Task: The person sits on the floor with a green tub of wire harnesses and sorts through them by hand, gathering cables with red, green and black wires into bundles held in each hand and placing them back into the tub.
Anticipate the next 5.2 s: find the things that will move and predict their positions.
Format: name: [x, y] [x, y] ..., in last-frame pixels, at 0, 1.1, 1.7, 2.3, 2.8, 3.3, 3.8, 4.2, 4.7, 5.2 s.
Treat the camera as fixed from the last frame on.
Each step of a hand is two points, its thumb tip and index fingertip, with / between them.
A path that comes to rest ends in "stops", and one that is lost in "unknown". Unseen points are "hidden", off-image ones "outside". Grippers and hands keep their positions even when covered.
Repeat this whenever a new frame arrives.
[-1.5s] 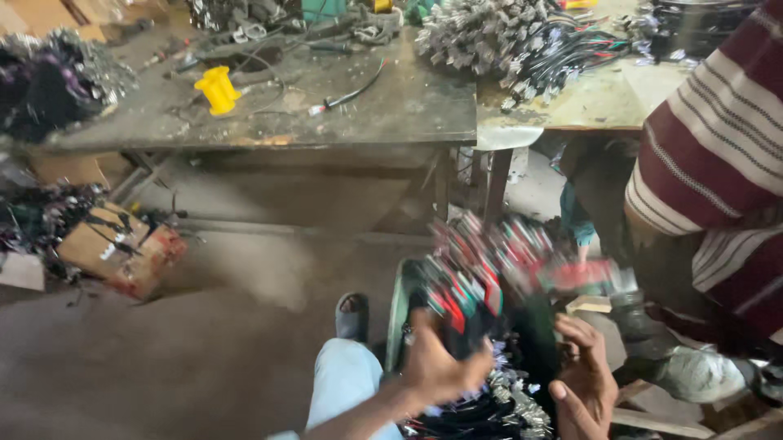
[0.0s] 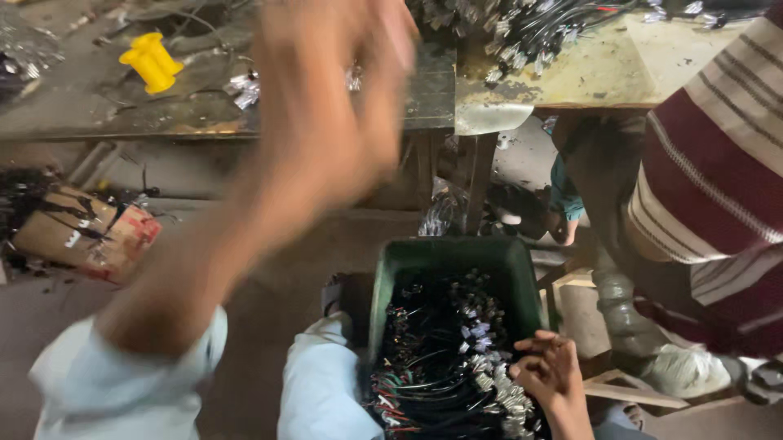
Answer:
left hand: [440, 174]/[426, 98] outside/[384, 427] outside outside outside outside outside outside outside outside
right hand: [519, 373]/[537, 339] [495, 393]/[500, 381] outside outside outside outside outside outside outside outside

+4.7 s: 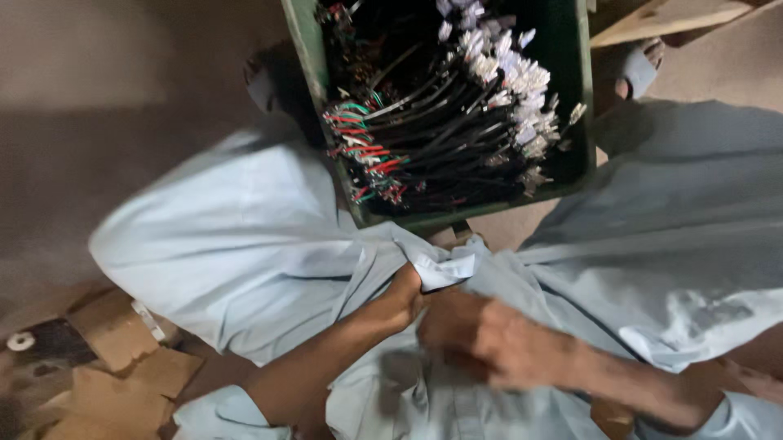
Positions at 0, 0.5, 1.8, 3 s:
bundle of black cables with pale purple connectors: [414, 37] [414, 37] [409, 26] outside
left hand: [440, 264]/[456, 262] [441, 285]/[440, 273] [414, 49]/[392, 18] [400, 32]/outside
right hand: [450, 358]/[438, 334] [482, 279]/[470, 239] [466, 249]/[454, 233] [471, 232]/[458, 206]

